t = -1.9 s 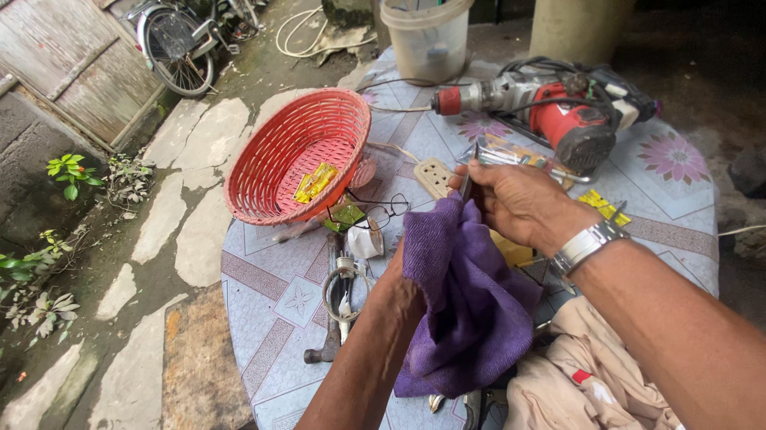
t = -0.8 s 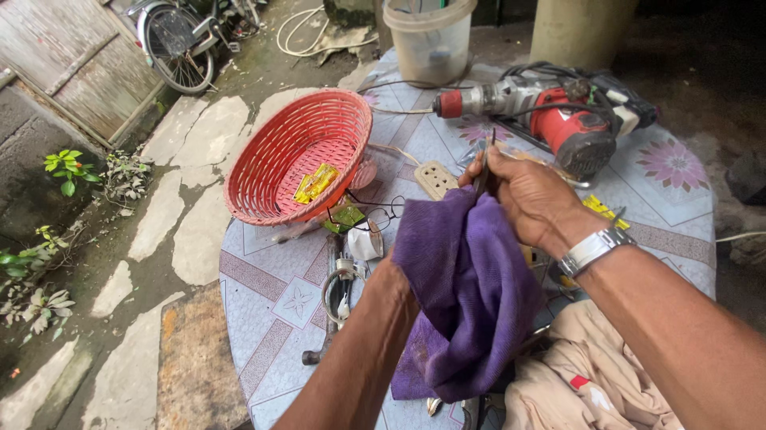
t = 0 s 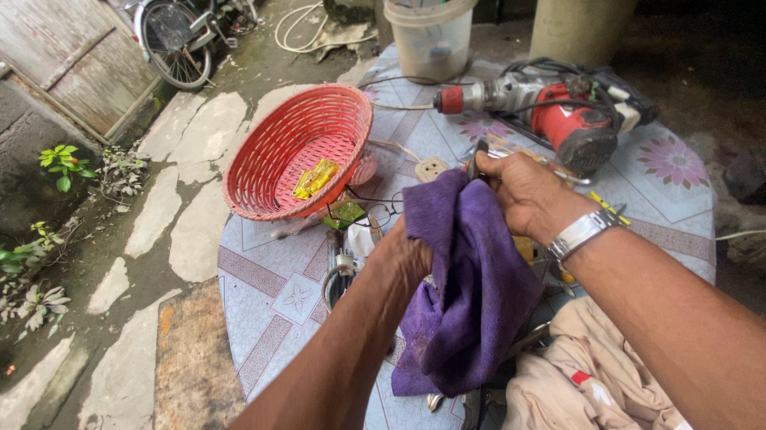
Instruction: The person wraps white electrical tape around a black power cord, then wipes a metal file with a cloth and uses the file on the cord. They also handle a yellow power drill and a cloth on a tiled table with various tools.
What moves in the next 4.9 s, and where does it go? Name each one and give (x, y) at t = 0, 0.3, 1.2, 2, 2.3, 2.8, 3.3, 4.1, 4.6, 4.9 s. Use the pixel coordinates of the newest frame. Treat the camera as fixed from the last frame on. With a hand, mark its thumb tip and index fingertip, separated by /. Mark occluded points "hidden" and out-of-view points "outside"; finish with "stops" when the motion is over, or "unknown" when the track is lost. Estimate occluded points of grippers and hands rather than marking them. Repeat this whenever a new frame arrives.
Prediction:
purple cloth: (467, 281) (467, 274) (471, 297) (474, 299) (479, 298) (489, 314) (483, 289) (482, 293) (490, 308) (498, 301)
metal file: (475, 161) (485, 142) (497, 170) (505, 154) (502, 171) (516, 176) (496, 163) (486, 168) (510, 168) (524, 168)
left hand: (467, 177)/(482, 182) (475, 165)/(482, 174) (490, 216)/(498, 219) (499, 196)/(498, 200) (511, 211)/(514, 215) (516, 235)/(507, 231) (495, 172)/(510, 192) (490, 180)/(505, 189) (506, 194)/(497, 198) (515, 198)/(530, 211)
right hand: (477, 152)/(468, 161) (477, 145)/(471, 151) (507, 135)/(494, 150) (491, 157)/(484, 173) (507, 149)/(492, 154) (527, 140)/(511, 153) (501, 154)/(488, 165) (494, 161)/(479, 169) (510, 143)/(509, 156) (529, 133)/(516, 138)

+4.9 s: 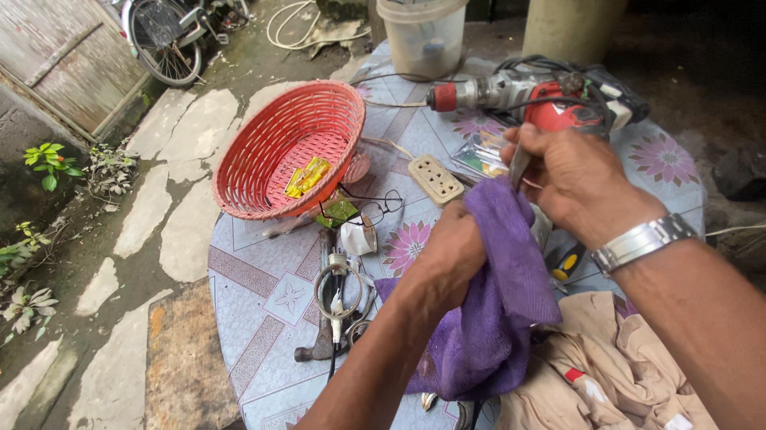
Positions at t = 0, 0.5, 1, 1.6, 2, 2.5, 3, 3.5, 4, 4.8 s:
purple cloth: (491, 299) (487, 303) (483, 309) (467, 311) (475, 328) (504, 367) (510, 359) stops
metal file: (518, 165) (515, 147) (517, 170) (532, 161) (559, 154) (542, 160) (538, 171) (537, 175) stops
left hand: (509, 195)/(524, 208) (500, 214)/(506, 215) (495, 222)/(508, 232) (472, 227)/(483, 237) (485, 273)/(487, 272) (562, 372)/(556, 363) (463, 216)/(471, 216) (461, 222)/(469, 215) (458, 216)/(469, 212) (465, 214)/(469, 212)
right hand: (524, 130)/(510, 135) (522, 129)/(497, 144) (531, 127)/(516, 138) (561, 134)/(555, 133) (601, 119)/(598, 121) (577, 133)/(577, 133) (575, 142)/(571, 139) (568, 140)/(571, 146) (570, 143)/(571, 147) (570, 147)/(572, 147)

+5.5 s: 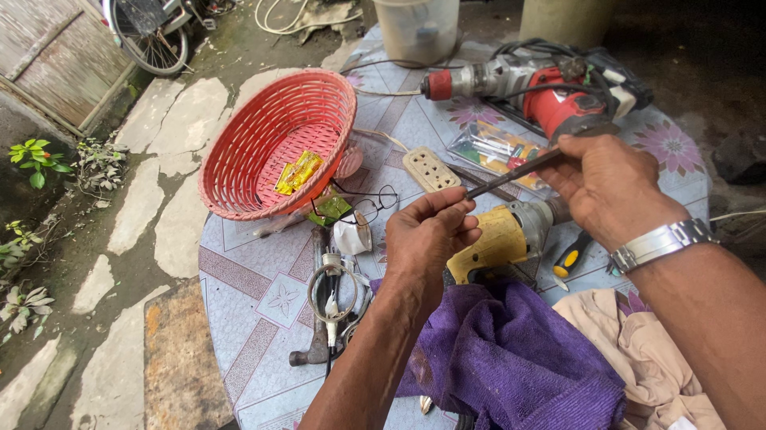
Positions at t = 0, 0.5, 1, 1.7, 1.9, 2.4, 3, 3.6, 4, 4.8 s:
metal file: (534, 165) (533, 162) (539, 163) (538, 159) (534, 156) (534, 159) (514, 140) (428, 180) (406, 207) (405, 223)
left hand: (462, 204)/(463, 195) (457, 206)/(462, 196) (470, 190)/(474, 180) (455, 197)/(467, 191) (453, 201)/(465, 193) (466, 192)/(469, 201) (449, 188)/(453, 208) (429, 210)/(426, 215) (417, 228)/(409, 236) (376, 245)/(382, 243)
right hand: (567, 138)/(574, 136) (566, 132)/(573, 132) (573, 140)/(572, 137) (570, 131)/(580, 133) (569, 125)/(582, 127) (564, 130)/(575, 130) (518, 103)/(532, 105) (484, 171)/(485, 171) (490, 196)/(490, 190) (484, 212)/(484, 207)

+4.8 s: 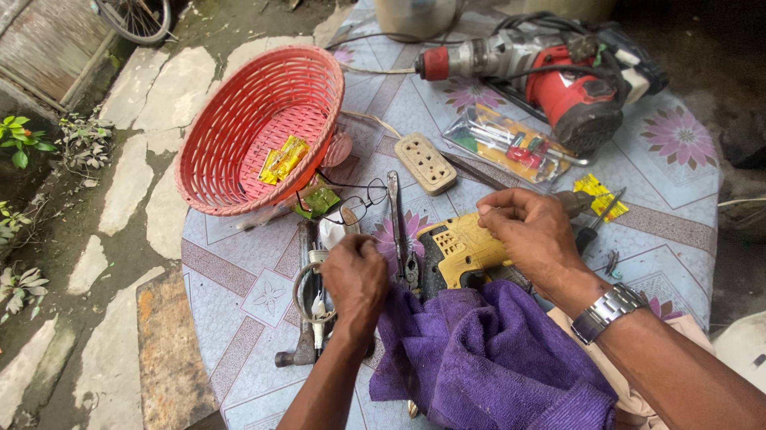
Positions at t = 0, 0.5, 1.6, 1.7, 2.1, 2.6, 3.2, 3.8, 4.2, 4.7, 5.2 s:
purple cloth: (491, 356) (466, 366) (520, 375) (518, 379) (501, 417) (501, 417) (501, 417) outside outside outside outside
yellow power drill: (472, 245) (472, 245) (472, 245) (472, 245) (472, 245) (472, 245) (472, 245) (472, 245) (481, 247) (481, 243) (479, 219)
black power cord with white plug: (318, 263) (318, 263) (318, 266) (318, 265) (281, 260) (373, 244) (368, 254) (419, 278) (407, 268) (366, 245) (358, 130)
thin grey tape ring: (315, 293) (319, 278) (281, 283) stops
left hand: (365, 247)/(372, 243) (343, 298)/(335, 295) (314, 343)/(294, 350) (318, 343)/(297, 347) (299, 339)/(300, 345) (367, 329)/(360, 327) (389, 319)/(383, 339) (440, 354)/(452, 366) (433, 337)/(447, 351) (405, 313)/(421, 318) (375, 219)/(390, 229)
right hand: (480, 215)/(481, 209) (402, 274)/(403, 269) outside outside (401, 416)/(404, 404) (485, 290)/(485, 285) (433, 304)/(451, 305) (505, 388)/(499, 379) (496, 428)/(456, 377) outside outside

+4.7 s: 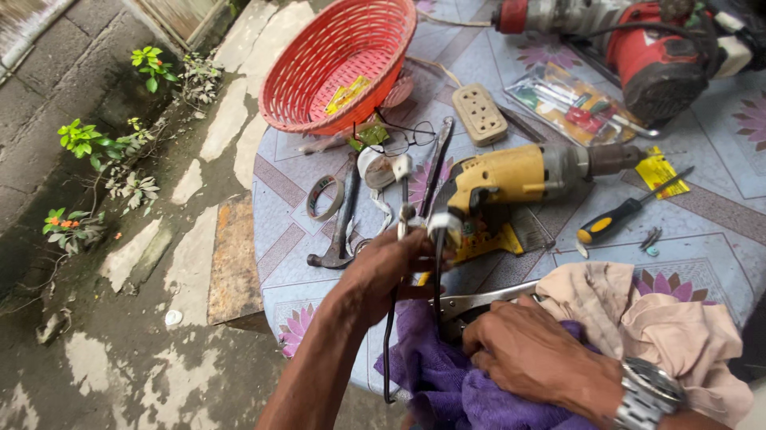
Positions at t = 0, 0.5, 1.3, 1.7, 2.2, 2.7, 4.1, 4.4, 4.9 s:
purple cloth: (485, 385) (468, 395) (539, 350) stops
yellow power drill: (509, 176) (516, 159) (513, 168) (503, 179) (507, 182) (546, 169) (602, 134) (598, 140) (608, 136)
black power cord with white plug: (402, 170) (411, 57) (421, 136) (396, 191) stops
yellow-handled brush: (497, 242) (497, 242) (497, 242) (497, 242) (513, 230) (402, 133) (474, 112) (467, 134) (464, 87)
left hand: (423, 229)/(439, 240) (412, 141)/(425, 156) (409, 214)/(406, 223) (463, 247)/(462, 235) (486, 245)/(483, 240) (384, 123)/(384, 113) (500, 108)/(496, 128) (499, 116)/(494, 124) (477, 98)/(475, 87)
right hand: (479, 360)/(471, 352) (481, 376)/(474, 374) (549, 184)/(535, 204) (576, 167)/(560, 190) (584, 153)/(562, 176) (647, 150)/(624, 154) outside/(714, 82) outside/(719, 67) (765, 98)/(693, 84)

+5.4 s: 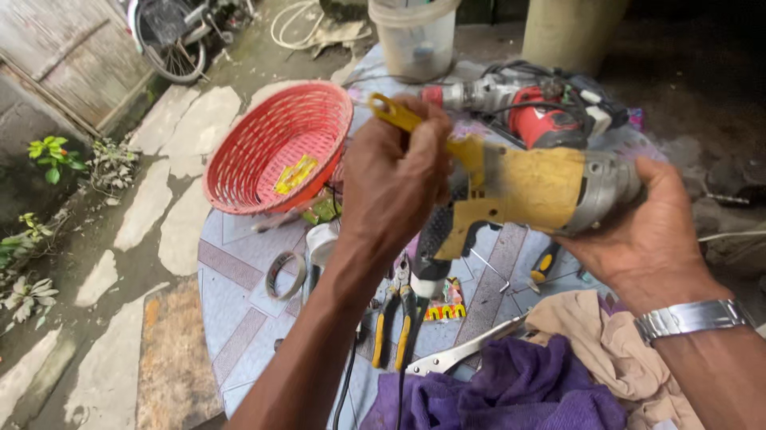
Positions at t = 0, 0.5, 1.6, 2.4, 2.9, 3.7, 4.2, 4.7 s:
yellow power drill: (533, 189) (522, 197) (527, 190) (529, 181) (527, 170) (559, 183) (539, 187) (540, 195)
yellow-handled brush: (440, 141) (428, 162) (450, 149) (392, 201) (420, 213) (391, 146) (503, 81) (401, 112)
left hand: (403, 146)/(401, 158) (427, 174)/(426, 186) (452, 170)/(448, 173) (408, 214)/(406, 230) (436, 211)/(447, 233) (390, 132)/(403, 143) (502, 57)/(527, 65) (423, 94)/(435, 97)
right hand: (622, 152)/(568, 139) (617, 155)/(572, 142) (626, 150)/(600, 154) (630, 131)/(622, 143) (620, 70)/(615, 86) (570, 140)/(525, 138) (531, 181)/(507, 164) (550, 167)/(516, 162)

